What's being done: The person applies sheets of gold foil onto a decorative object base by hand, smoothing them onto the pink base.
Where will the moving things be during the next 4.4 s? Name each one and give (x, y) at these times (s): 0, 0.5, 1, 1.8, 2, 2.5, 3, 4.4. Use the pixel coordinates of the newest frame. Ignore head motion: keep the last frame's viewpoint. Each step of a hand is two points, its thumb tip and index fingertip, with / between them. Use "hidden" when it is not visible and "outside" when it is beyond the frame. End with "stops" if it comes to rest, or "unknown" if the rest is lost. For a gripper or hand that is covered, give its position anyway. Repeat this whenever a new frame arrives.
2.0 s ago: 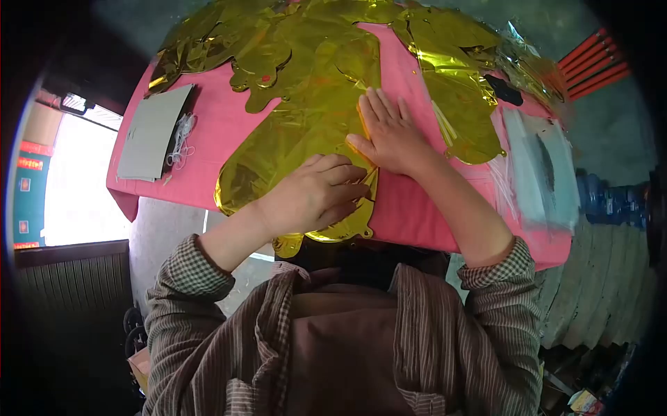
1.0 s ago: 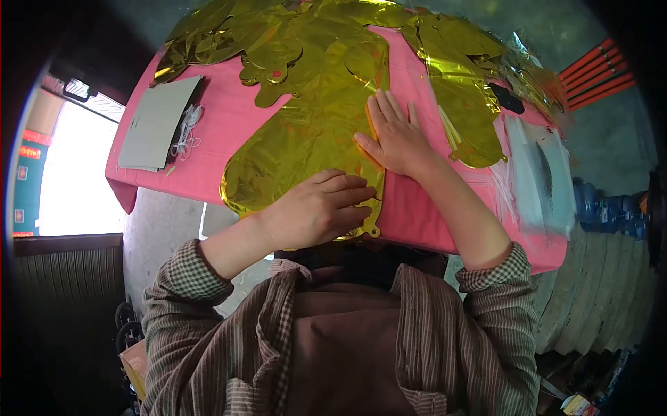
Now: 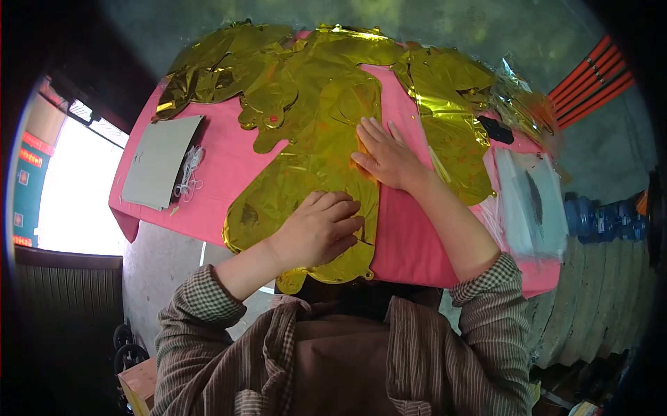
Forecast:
left hand: (349, 239)/(362, 223) (351, 240)/(362, 221) (351, 240)/(362, 220) (349, 240)/(363, 219) (350, 239)/(361, 222) (351, 240)/(361, 222) (331, 258)/(340, 234) (362, 227)/(355, 195)
right hand: (355, 156)/(363, 124) (358, 133)/(359, 105) (373, 111)/(374, 86) (371, 112)/(379, 86) (381, 120)/(390, 92) (363, 158)/(370, 127) (362, 159)/(367, 127) unknown

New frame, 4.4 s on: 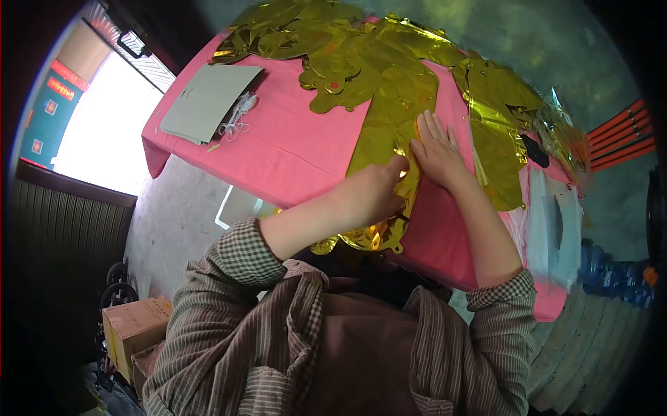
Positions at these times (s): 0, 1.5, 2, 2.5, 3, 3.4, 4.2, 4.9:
gold foil balloon sheet: (388, 137) (393, 142) (387, 139) (385, 146) (387, 162) (384, 165) stops
left hand: (402, 199)/(401, 168) (383, 213)/(397, 188) (382, 213)/(396, 187) (382, 209)/(398, 180) unknown

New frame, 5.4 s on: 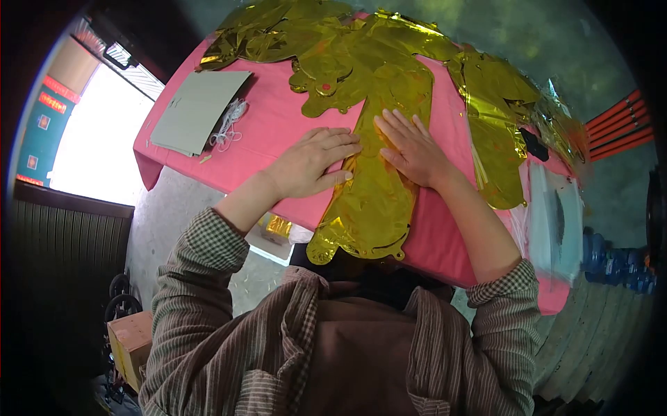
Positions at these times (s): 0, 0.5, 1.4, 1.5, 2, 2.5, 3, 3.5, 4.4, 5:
left hand: (344, 174)/(358, 148) (348, 178)/(361, 150) (345, 183)/(357, 156) (343, 179)/(357, 154) (331, 192)/(344, 168) (323, 241)/(330, 224) (321, 206)/(325, 199) (319, 196)/(337, 187) (352, 192)/(366, 173) (349, 202)/(365, 179)

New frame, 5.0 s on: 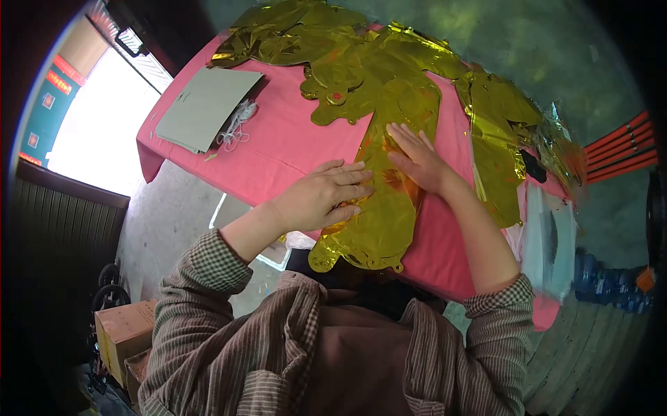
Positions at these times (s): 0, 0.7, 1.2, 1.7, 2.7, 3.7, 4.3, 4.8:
gold foil balloon sheet: (386, 175) (387, 176) (390, 172) (394, 169) (386, 177) (404, 188) (410, 156) (411, 155)
left hand: (353, 212)/(370, 191) (354, 212)/(371, 191) (354, 212)/(371, 192) (352, 212)/(370, 191) (351, 202)/(370, 187) (354, 211)/(371, 201) (384, 162)/(376, 169) (381, 162)/(373, 165)
right hand: (388, 158)/(390, 126) (374, 150)/(370, 122) (379, 131)/(374, 111) (419, 98)/(418, 81) (415, 205)/(401, 190) (422, 225)/(414, 211) (430, 179)/(427, 181) (435, 180)/(442, 172)

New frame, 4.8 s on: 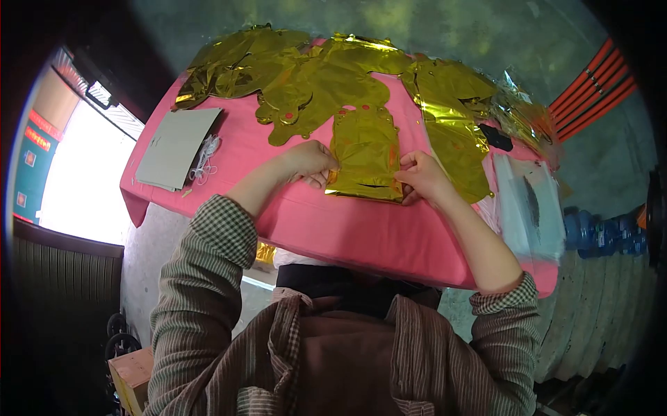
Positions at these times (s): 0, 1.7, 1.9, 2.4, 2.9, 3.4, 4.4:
right hand: (394, 173)/(401, 163) (398, 175)/(404, 167) (392, 178)/(398, 162) (367, 209)/(374, 166) unknown

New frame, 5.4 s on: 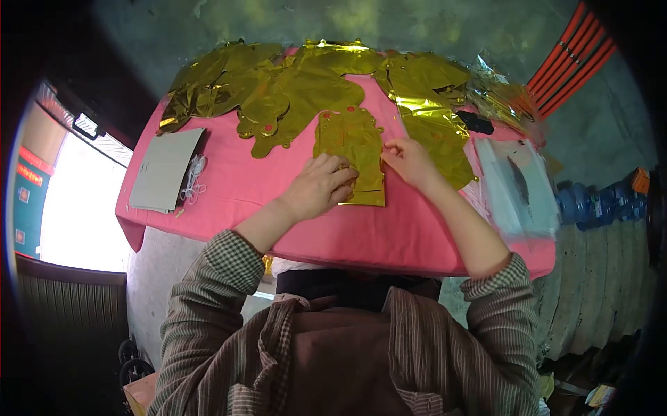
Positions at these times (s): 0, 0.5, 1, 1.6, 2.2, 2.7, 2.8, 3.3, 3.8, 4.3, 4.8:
gold foil balloon sheet: (354, 154) (353, 153) (352, 153) (351, 155) (350, 153) (347, 153) (346, 153) (341, 155) stops
left hand: (347, 191)/(354, 175) (346, 191)/(353, 174) (346, 190)/(353, 174) (344, 189)/(352, 175) (343, 189)/(351, 175) (341, 189)/(347, 177) (341, 189)/(347, 178) (301, 166)/(301, 161) (300, 169)/(297, 165) (294, 187)/(301, 175) (299, 186)/(304, 178)
right hand: (381, 159)/(385, 155) (366, 139)/(374, 142) (372, 141)/(377, 144) (371, 141)/(377, 146) (372, 149)/(380, 151) (367, 146)/(376, 147) (367, 145)/(375, 147) (365, 147)/(371, 149) stops

